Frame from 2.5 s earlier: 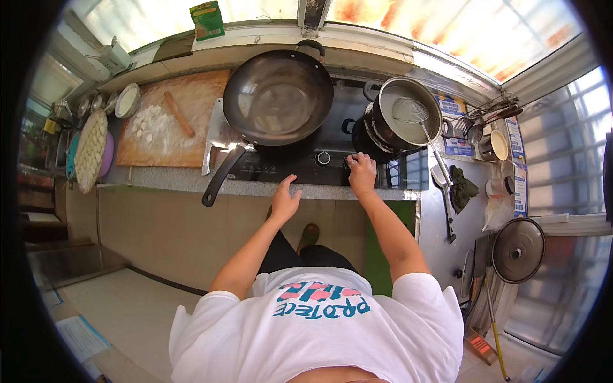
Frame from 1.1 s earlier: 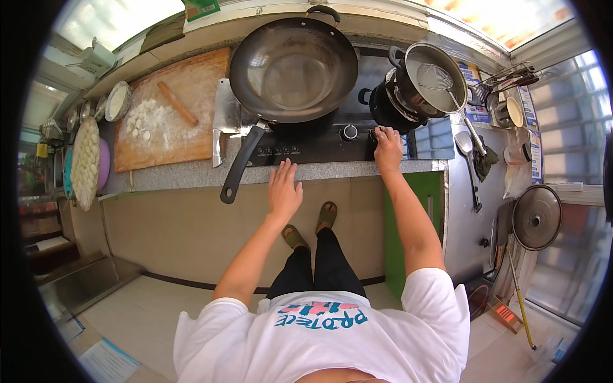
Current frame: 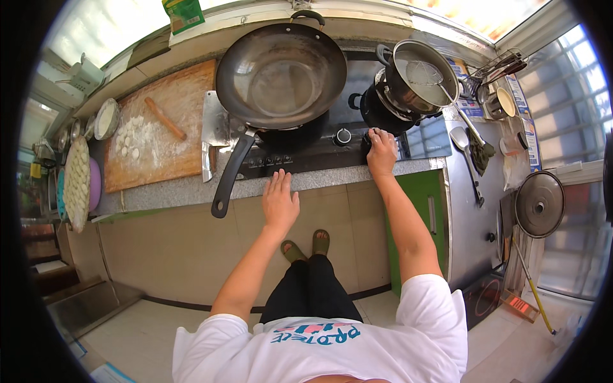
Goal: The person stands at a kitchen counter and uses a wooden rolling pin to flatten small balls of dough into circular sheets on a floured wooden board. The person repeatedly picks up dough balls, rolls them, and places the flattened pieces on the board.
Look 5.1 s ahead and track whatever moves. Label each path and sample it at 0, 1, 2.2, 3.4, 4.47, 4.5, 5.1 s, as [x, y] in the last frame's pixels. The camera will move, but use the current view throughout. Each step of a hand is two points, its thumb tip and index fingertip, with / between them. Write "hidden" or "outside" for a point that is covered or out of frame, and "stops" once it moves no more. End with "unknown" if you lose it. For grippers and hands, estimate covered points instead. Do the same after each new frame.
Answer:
right hand: [373, 139]/[371, 132] [374, 136]/[372, 130] [383, 141]/[377, 139] [307, 195]/[297, 187] [190, 187]/[180, 179] [189, 184]/[178, 176] [188, 172]/[182, 161]

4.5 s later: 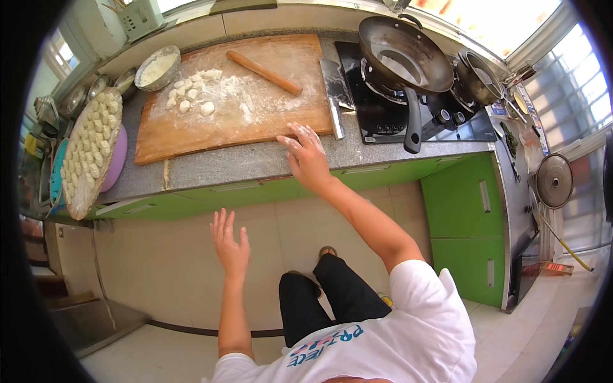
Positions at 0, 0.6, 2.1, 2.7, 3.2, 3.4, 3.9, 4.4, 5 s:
wooden rolling pin: [263, 73] [263, 73] [263, 73] [263, 73] [263, 73] [263, 73] [265, 80] [254, 110] [248, 103]
piece of white dough: [207, 108] [207, 108] [207, 108] [207, 108] [207, 108] [207, 108] [227, 129] stops
left hand: [241, 231]/[233, 214] [245, 213]/[236, 197] [186, 220]/[173, 195] [179, 170]/[171, 146] [184, 148]/[182, 127] [193, 141]/[193, 124] [228, 131]/[223, 125] [223, 131]/[224, 127] [222, 132]/[224, 126]
right hand: [291, 152]/[282, 138] [289, 138]/[284, 123] [264, 147]/[263, 128] [228, 143]/[214, 131] [209, 140]/[213, 113] [221, 123]/[227, 98] [268, 91]/[268, 76] [266, 124]/[252, 123] [234, 120]/[237, 95]

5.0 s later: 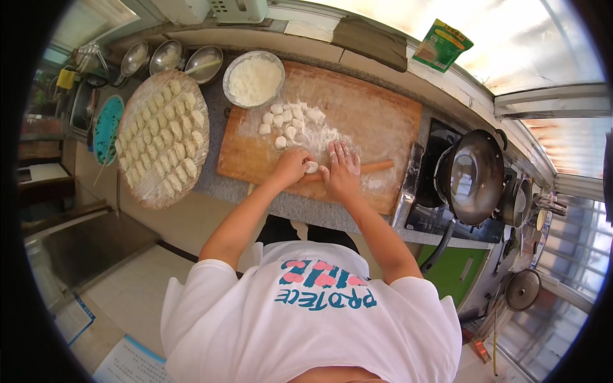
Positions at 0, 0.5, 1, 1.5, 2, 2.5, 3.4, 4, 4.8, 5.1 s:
left hand: [307, 164]/[310, 159] [315, 172]/[317, 169] [310, 165]/[313, 162] [309, 167]/[311, 162] [309, 165]/[311, 160] [307, 169]/[311, 165] [307, 169]/[310, 166] [310, 173]/[312, 167] [305, 172]/[308, 167] [304, 166]/[308, 161]
right hand: [323, 165]/[332, 142] [327, 172]/[336, 147] [323, 158]/[333, 133] [324, 163]/[332, 138] [323, 173]/[332, 148] [323, 182]/[332, 157] [325, 188]/[333, 164] [318, 176]/[328, 150] [321, 187]/[329, 161] [316, 164]/[326, 139]

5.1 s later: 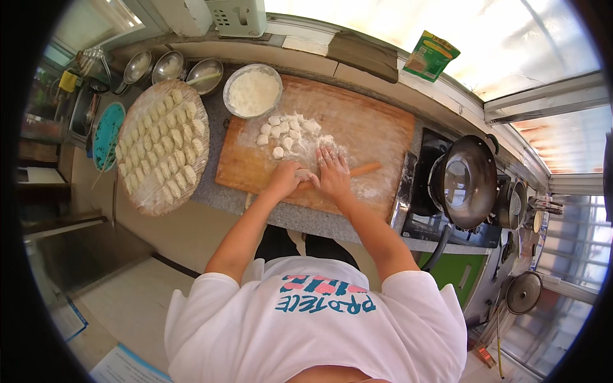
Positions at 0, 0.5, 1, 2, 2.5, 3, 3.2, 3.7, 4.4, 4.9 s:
wooden rolling pin: [335, 177] [334, 182] [336, 189] [334, 192] [334, 191] [334, 188] [330, 181] [330, 183] [336, 194] [341, 192]
piece of white dough: [305, 177] [303, 180] [303, 186] [301, 191] [303, 190] [303, 187] [299, 182] [301, 184] [250, 179] [242, 175]
left hand: [300, 178]/[303, 173] [297, 179]/[300, 174] [300, 185]/[303, 180] [301, 186]/[304, 185] [303, 187]/[303, 185] [304, 185]/[304, 182] [297, 182]/[297, 179] [302, 180]/[300, 177] [250, 170]/[249, 166] [283, 157]/[282, 154]
right hand: [311, 176]/[320, 151] [311, 183]/[320, 157] [314, 196]/[321, 171] [313, 202]/[320, 176] [312, 199]/[320, 172] [310, 195]/[317, 168] [304, 180]/[313, 152] [307, 188]/[312, 160] [321, 206]/[322, 195] [327, 201]/[328, 188]

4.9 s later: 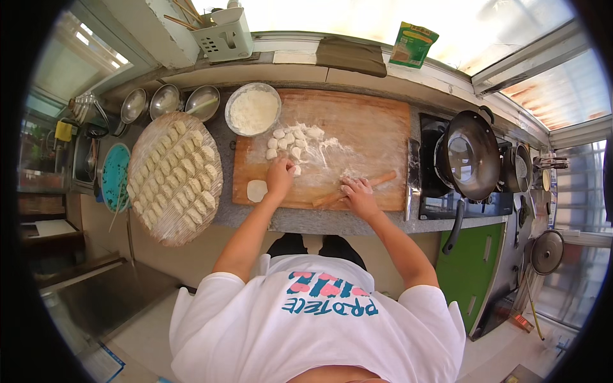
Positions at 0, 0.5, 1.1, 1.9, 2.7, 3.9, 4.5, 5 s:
piece of white dough: [296, 170] [332, 168] [329, 173] [326, 179] [323, 182] [319, 182] [320, 178] [321, 177]
left hand: [293, 167]/[291, 164] [330, 165]/[330, 162] [356, 171]/[354, 142] [326, 181]/[322, 176] [322, 181]/[325, 180] [317, 178]/[318, 173] stops
right hand: [343, 201]/[341, 188] [346, 204]/[346, 193] [339, 210]/[341, 193] [347, 197]/[345, 186] [331, 189]/[338, 161] [335, 198]/[336, 176] [328, 185]/[338, 157] [328, 186]/[337, 159]

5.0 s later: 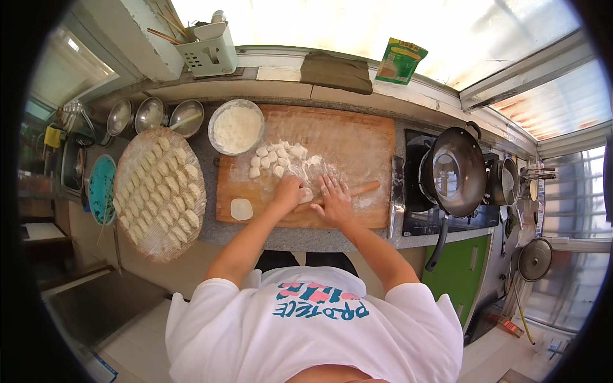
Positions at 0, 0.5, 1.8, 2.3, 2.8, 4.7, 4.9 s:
right hand: [312, 204]/[321, 176] [314, 211]/[320, 182] [309, 193]/[316, 168] [310, 197]/[318, 176] [305, 189]/[315, 162] [317, 216]/[323, 196] [304, 196]/[315, 174]

